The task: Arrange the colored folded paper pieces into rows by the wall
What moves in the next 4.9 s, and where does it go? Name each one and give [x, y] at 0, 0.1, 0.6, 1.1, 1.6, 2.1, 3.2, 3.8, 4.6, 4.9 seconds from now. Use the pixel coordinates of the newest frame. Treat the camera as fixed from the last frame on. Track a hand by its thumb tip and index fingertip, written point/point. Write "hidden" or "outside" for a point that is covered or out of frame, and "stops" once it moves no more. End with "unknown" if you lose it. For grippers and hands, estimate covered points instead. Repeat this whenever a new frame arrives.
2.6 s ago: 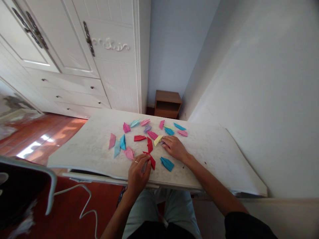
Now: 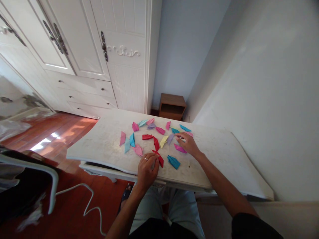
light pink folded paper: [189, 134] [189, 134] [189, 134] [189, 134] [189, 134] [189, 134] [189, 134] [189, 134] [190, 136] [198, 137]
left hand: [157, 159]/[160, 157] [156, 159]/[159, 157] [150, 153]/[151, 150] [151, 143]/[153, 135] [159, 156]/[157, 160] [161, 154]/[156, 162] [156, 151]/[154, 159] [157, 153]/[155, 161] [159, 155]/[156, 161] [160, 155]/[157, 161]
right hand: [178, 138]/[174, 136] [184, 143]/[181, 141] [195, 154]/[192, 152] [195, 156]/[191, 153] [197, 155]/[193, 154] [201, 153]/[202, 163] [195, 156]/[195, 163] [196, 153]/[195, 157] [191, 139]/[193, 137] [197, 141]/[200, 139]

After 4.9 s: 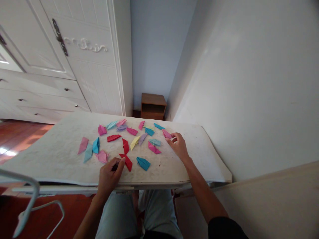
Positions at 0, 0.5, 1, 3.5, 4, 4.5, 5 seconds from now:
light pink folded paper: [167, 135] [159, 143] [164, 139] [198, 126] [198, 127] [199, 127] [199, 129]
left hand: [124, 160]/[123, 166] [133, 171]/[130, 175] [135, 167]/[134, 167] [130, 168]/[129, 164] unknown
right hand: [167, 139]/[170, 137] [159, 149]/[163, 144] [163, 144]/[167, 145] [198, 131]/[197, 126] [198, 133]/[197, 128] [199, 134]/[198, 130] [162, 150]/[161, 153]

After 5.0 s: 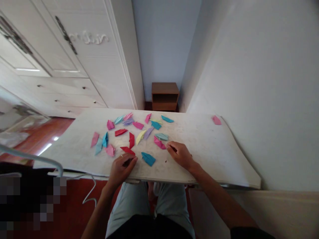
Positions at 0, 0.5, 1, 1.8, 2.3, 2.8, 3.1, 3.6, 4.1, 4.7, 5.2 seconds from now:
magenta folded paper: [139, 125] [139, 125] [139, 125] [141, 128] [149, 126] [178, 126] [201, 118] [206, 119] [206, 119] [211, 119] [212, 119]
left hand: [137, 158]/[137, 160] [135, 151]/[135, 155] [128, 136]/[129, 137] [137, 127]/[136, 126] [146, 124]/[143, 124] [175, 123]/[173, 118] [198, 117]/[195, 114] [205, 118]/[205, 116] [206, 115]/[205, 112] [211, 120]/[207, 121] [212, 120]/[209, 119]
right hand: [168, 146]/[167, 149] [160, 150]/[161, 155] [159, 152]/[160, 156] [159, 153]/[159, 157] [160, 153]/[159, 156] [160, 152]/[159, 156] [162, 151]/[161, 155] [164, 152]/[164, 156] [163, 154]/[168, 158] [163, 154]/[165, 158] [162, 155]/[163, 157]

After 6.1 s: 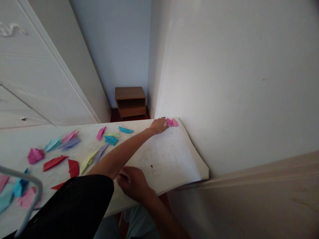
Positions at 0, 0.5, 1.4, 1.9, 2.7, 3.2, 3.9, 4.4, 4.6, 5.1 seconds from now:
teal folded paper: [111, 140] [111, 140] [111, 140] [111, 142] [129, 139] [160, 126] [164, 123] stops
wide teal folded paper: [99, 191] [99, 191] [99, 191] [99, 191] [112, 189] [106, 183] stops
left hand: [169, 126]/[168, 121] [140, 136]/[142, 137] [71, 191]/[81, 188] [71, 189]/[81, 187] [107, 174]/[112, 173] [135, 172]/[140, 170] [139, 175]/[143, 174] stops
right hand: [118, 178]/[119, 182] [118, 175]/[118, 180] [79, 173]/[83, 174] [111, 146]/[111, 141] [127, 138]/[131, 136] [160, 125]/[160, 125] [166, 122]/[164, 121] [155, 132]/[159, 125] [155, 132]/[159, 125] [147, 138]/[147, 139]

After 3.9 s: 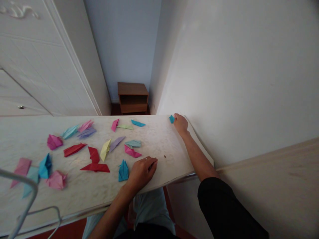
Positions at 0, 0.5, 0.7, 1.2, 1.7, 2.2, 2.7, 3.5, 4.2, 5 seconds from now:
red folded paper: [74, 149] [74, 149] [74, 149] [74, 149] [74, 149] [74, 151] [71, 149] [150, 126] [165, 118] [167, 119]
left hand: [156, 163]/[158, 163] [155, 162]/[158, 162] [156, 162]/[158, 162] [156, 163]/[159, 162] [107, 153]/[112, 150] [73, 155]/[75, 150] [78, 151]/[76, 145] [146, 128]/[150, 128] [163, 118]/[164, 121] [170, 119]/[164, 118]
right hand: [175, 118]/[172, 117] [164, 127]/[167, 121] [164, 127]/[167, 120] [159, 130]/[158, 132] [152, 146]/[154, 152] [150, 149]/[152, 152] [150, 149]/[152, 152] [151, 146]/[154, 151] [151, 146]/[152, 151] [151, 146]/[150, 149]

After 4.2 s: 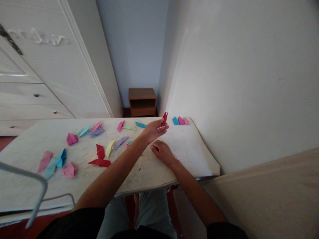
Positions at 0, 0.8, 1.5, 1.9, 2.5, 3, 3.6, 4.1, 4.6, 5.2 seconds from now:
red folded paper: [164, 119] [170, 121] stops
pale blue folded paper: [130, 143] [130, 143] [130, 143] [130, 143] [130, 143] [130, 143] [130, 143] [126, 149] [135, 142] [143, 142]
wide teal folded paper: [123, 169] [123, 169] [123, 169] [123, 169] [123, 169] [117, 164] [110, 158] [111, 162] stops
left hand: [163, 120]/[164, 122] [173, 121]/[168, 120] [171, 124]/[171, 124] [172, 124]/[172, 123] [162, 118]/[163, 118] [137, 174]/[139, 170] [111, 178]/[115, 177] [101, 182]/[105, 184] [100, 178]/[105, 179] [100, 177]/[105, 177]
right hand: [152, 147]/[152, 151] [152, 146]/[151, 149] [151, 146]/[153, 150] [151, 145]/[153, 150] [152, 145]/[154, 151] [152, 147]/[154, 151] [135, 154]/[135, 153] [126, 149]/[126, 147] [134, 144]/[134, 144] [145, 140]/[145, 142]

